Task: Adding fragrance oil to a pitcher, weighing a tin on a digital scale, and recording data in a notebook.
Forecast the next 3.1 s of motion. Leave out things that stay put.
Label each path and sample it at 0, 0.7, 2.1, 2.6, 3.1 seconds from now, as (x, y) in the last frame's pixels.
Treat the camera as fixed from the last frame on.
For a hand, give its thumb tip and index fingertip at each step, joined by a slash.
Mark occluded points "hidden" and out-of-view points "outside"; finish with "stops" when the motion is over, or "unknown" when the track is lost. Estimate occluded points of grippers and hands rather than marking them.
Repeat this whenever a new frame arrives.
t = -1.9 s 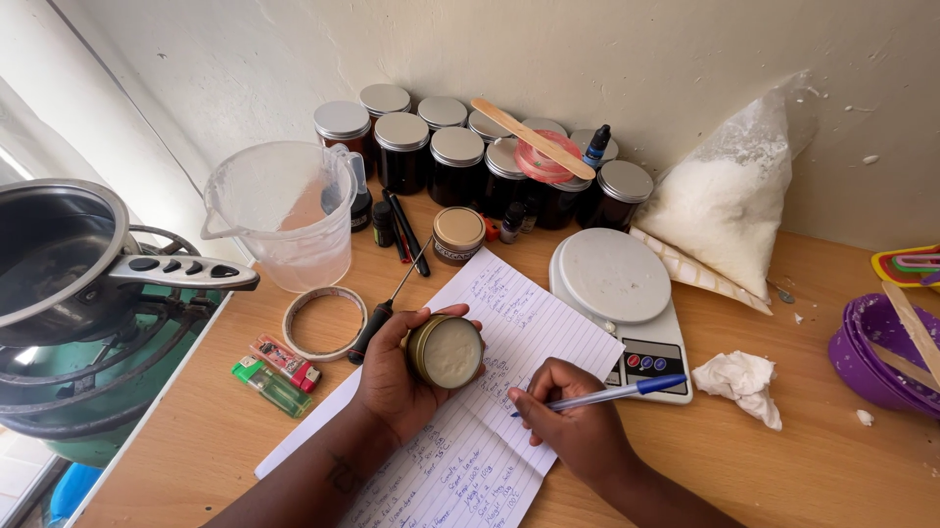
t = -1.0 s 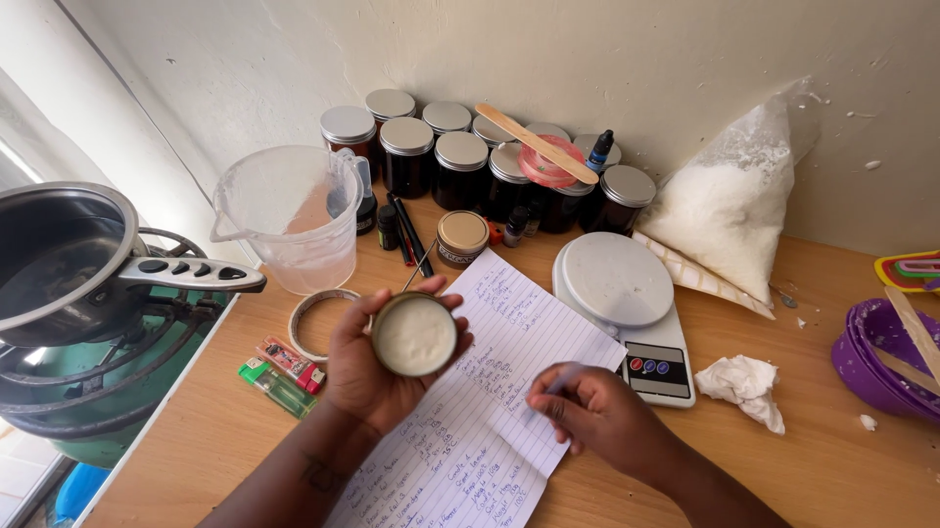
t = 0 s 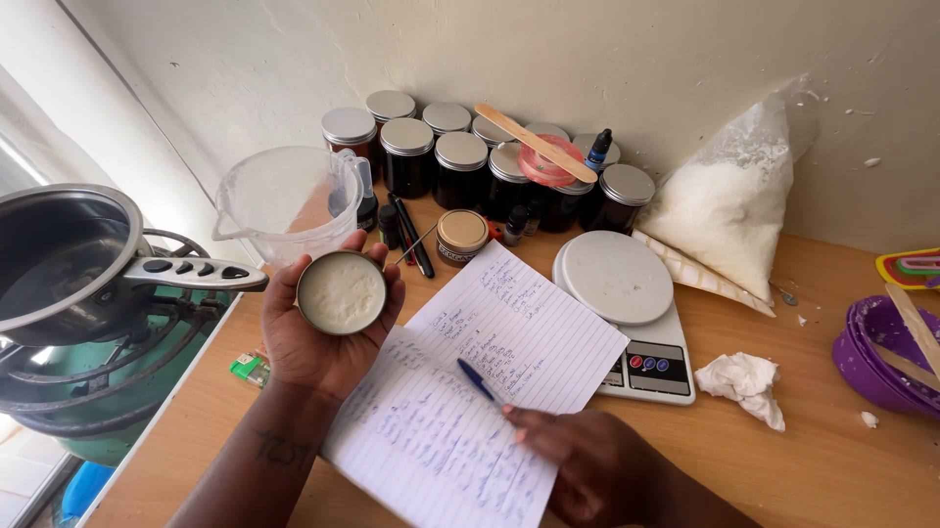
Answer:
small open tin of white wax: (342, 292) (373, 304) (401, 321) stops
blue ballpoint pen: (491, 393) (573, 459) (621, 523) hidden hidden
red exercise notebook: (477, 393) (523, 349) (586, 374) (704, 456) (782, 510)
left hand: (307, 259)/(358, 241) (340, 273)/(385, 256) (375, 286)/(419, 275) stops
right hand: (537, 479)/(524, 435) (596, 337)/(621, 334) (663, 368)/(644, 344) unknown

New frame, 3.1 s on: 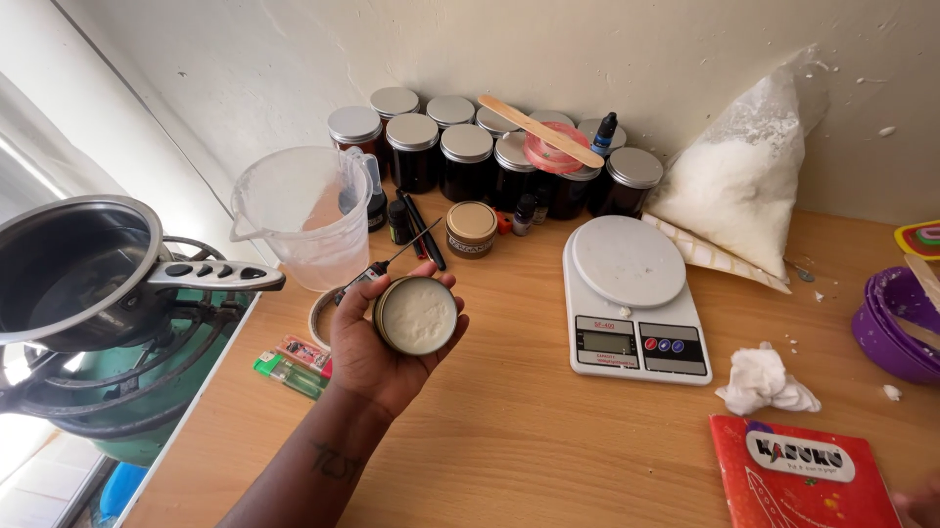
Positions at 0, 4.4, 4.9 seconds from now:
red exercise notebook: (805, 487) (769, 474) (769, 474)
right hand: (884, 508)/(873, 425) (728, 284)/(738, 254) unknown

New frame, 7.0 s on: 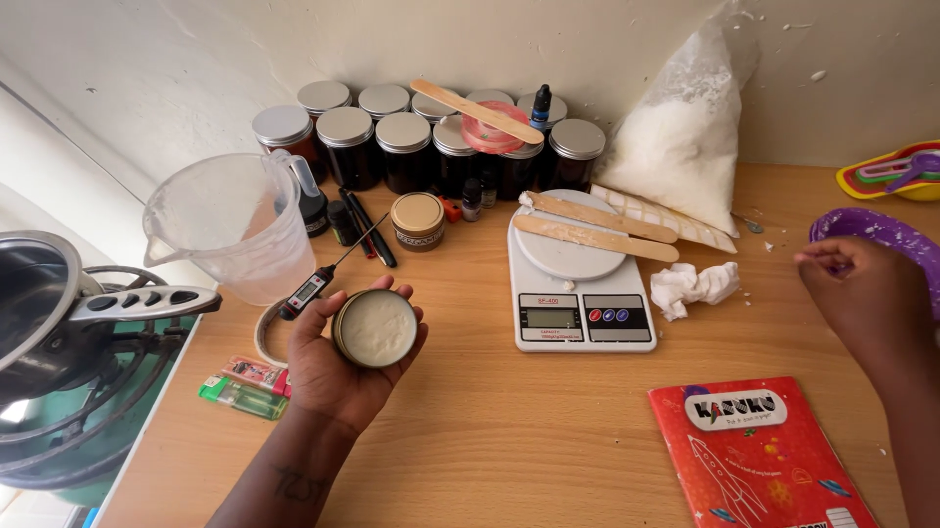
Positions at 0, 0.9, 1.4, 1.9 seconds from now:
purple plastic bowl: (886, 252) (875, 257) (852, 244) (843, 230)
right hand: (800, 257)/(804, 256) (827, 256)/(815, 245) (828, 272)/(825, 263) (857, 267)/(857, 261)

